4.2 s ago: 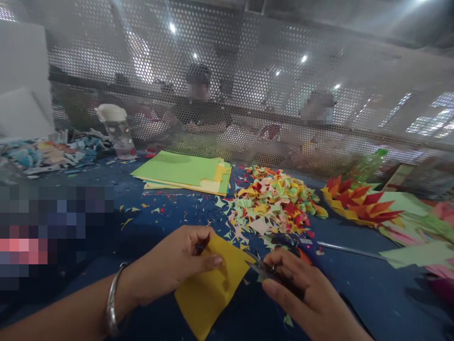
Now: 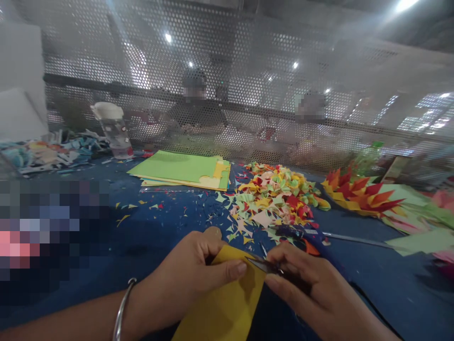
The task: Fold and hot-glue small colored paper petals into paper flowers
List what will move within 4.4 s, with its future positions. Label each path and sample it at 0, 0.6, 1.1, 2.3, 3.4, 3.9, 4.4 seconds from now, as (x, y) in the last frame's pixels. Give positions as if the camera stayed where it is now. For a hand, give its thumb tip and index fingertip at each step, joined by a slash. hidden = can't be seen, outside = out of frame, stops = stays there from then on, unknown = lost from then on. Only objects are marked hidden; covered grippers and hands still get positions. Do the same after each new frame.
yellow paper sheet: (223, 300) (230, 302) (230, 303) (233, 310) (231, 317) (233, 319) (230, 327)
dark thread snips: (275, 270) (277, 272) (276, 274) (276, 277) (272, 280) (271, 282) (269, 285)
left hand: (252, 268)/(239, 289) (255, 273)/(246, 291) (257, 277)/(251, 292) (262, 290)/(251, 306) (261, 294)/(255, 309) (262, 301)/(252, 318) (264, 308)/(251, 320)
right hand: (267, 275)/(270, 285) (266, 276)/(268, 286) (267, 276)/(270, 288) (266, 281)/(271, 293) (264, 284)/(269, 298) (263, 287)/(269, 301) (261, 290)/(266, 304)

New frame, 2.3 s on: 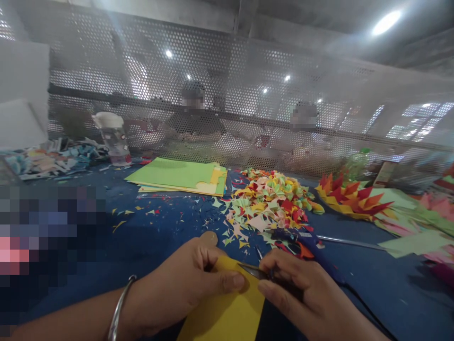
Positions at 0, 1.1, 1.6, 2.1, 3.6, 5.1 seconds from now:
yellow paper sheet: (226, 308) (224, 314) (225, 316) (223, 323) (223, 329) (220, 336)
dark thread snips: (268, 277) (265, 279) (264, 281) (261, 285) (259, 289) (258, 294)
left hand: (253, 286)/(244, 305) (252, 290)/(247, 307) (253, 297)/(244, 316) (255, 304)/(244, 318) (259, 308)/(247, 323) (254, 326)/(223, 338)
right hand: (259, 281)/(264, 293) (256, 283)/(263, 298) (255, 287)/(262, 301) (254, 289)/(259, 304) (251, 292)/(260, 308) (249, 300)/(260, 312)

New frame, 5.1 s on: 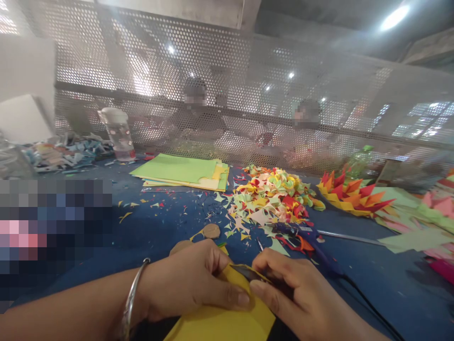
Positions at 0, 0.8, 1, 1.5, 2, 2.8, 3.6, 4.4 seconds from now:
yellow paper sheet: (223, 315) (218, 320) (206, 317) (164, 225) stops
dark thread snips: (259, 278) (258, 275) (261, 270) (262, 276) (256, 287) (254, 286) (241, 274) (241, 274)
thin yellow paper strip: (246, 268) (245, 265) (248, 260) (255, 271) (248, 282) (231, 232) (238, 236) (235, 243)
left hand: (256, 304)/(227, 316) (255, 311)/(242, 323) (249, 300)/(241, 306) (185, 194)/(185, 176) (236, 272)/(243, 262) (236, 232)/(227, 226) (243, 228)/(232, 224) (238, 230)/(228, 226)
right hand: (251, 283)/(261, 295) (251, 281)/(260, 296) (253, 275)/(261, 287) (251, 284)/(260, 292) (245, 295)/(257, 301) (248, 299)/(251, 277) (246, 256)/(230, 249) (245, 261)/(232, 257)

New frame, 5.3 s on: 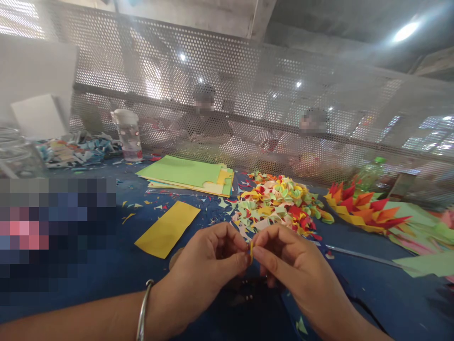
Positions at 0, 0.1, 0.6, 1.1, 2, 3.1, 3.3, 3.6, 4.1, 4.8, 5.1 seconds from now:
thin yellow paper strip: (251, 251) (251, 250) (251, 252) (250, 252) (251, 253) (244, 244) (243, 242) (242, 241) (247, 252) (250, 272) (254, 279)
thin blue paintbrush: hidden hidden hidden hidden hidden hidden hidden hidden (310, 226) (297, 236) (304, 237)
left hand: (257, 257)/(244, 255) (258, 257)/(243, 254) (252, 259)/(238, 251) (258, 264)/(245, 256) (246, 268)/(244, 264) (252, 249)/(239, 238) (250, 248)/(239, 239) (249, 247)/(238, 240) (262, 259)/(250, 255) (249, 234)/(252, 263) (257, 248)/(256, 274)
right hand: (255, 248)/(257, 250) (253, 248)/(257, 250) (252, 251)/(259, 254) (253, 250)/(258, 253) (254, 248)/(261, 250) (302, 315)/(298, 322) (314, 319)/(307, 322) (334, 322)/(334, 322) (294, 228)/(296, 235) (285, 234)/(285, 242) (287, 238)/(286, 246)

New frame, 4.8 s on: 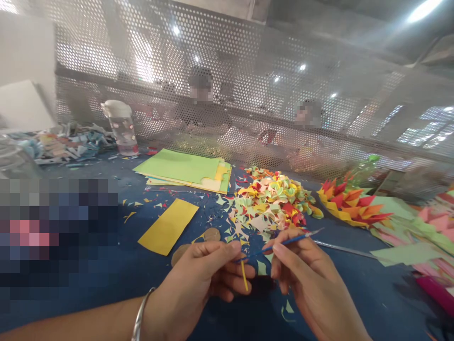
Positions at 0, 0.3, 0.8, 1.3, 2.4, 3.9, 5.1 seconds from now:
thin yellow paper strip: (244, 275) (247, 282) (249, 289) (251, 292) (249, 294) (247, 290) (242, 282)
thin blue paintbrush: (287, 242) (292, 245) (296, 257) (295, 261) (299, 272) (303, 280) (299, 277)
left hand: (244, 241)/(246, 265) (251, 255)/(249, 276) (259, 269)/(253, 282) (259, 276)/(252, 277) (258, 279)/(253, 272) (259, 286)/(251, 264) (251, 286)/(246, 250)
right hand: (276, 241)/(276, 247) (277, 246)/(277, 252) (277, 251)/(277, 269) (271, 254)/(279, 279) (270, 267)/(276, 288) (267, 272)/(281, 297) (267, 266)/(278, 291)

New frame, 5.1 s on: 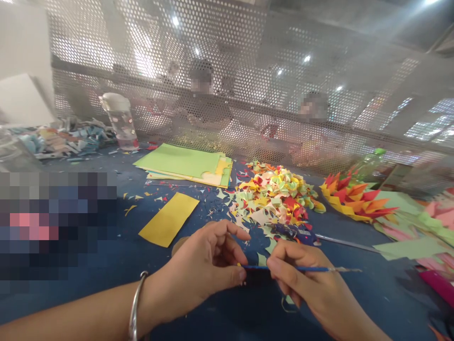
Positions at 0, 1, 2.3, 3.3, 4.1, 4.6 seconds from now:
thin yellow paper strip: (242, 274) (239, 255) (235, 254) (236, 240) (240, 239) (241, 241)
thin blue paintbrush: (299, 269) (306, 265) (310, 267) (311, 250) (310, 262) (311, 266)
left hand: (250, 278)/(246, 242) (244, 264)/(236, 232) (244, 261)/(234, 227) (242, 245)/(227, 206) (246, 237)/(229, 217) (247, 241)/(232, 220)
right hand: (267, 257)/(278, 283) (276, 252)/(288, 279) (279, 250)/(288, 277) (275, 235)/(287, 259) (276, 244)/(283, 267) (277, 249)/(284, 272)

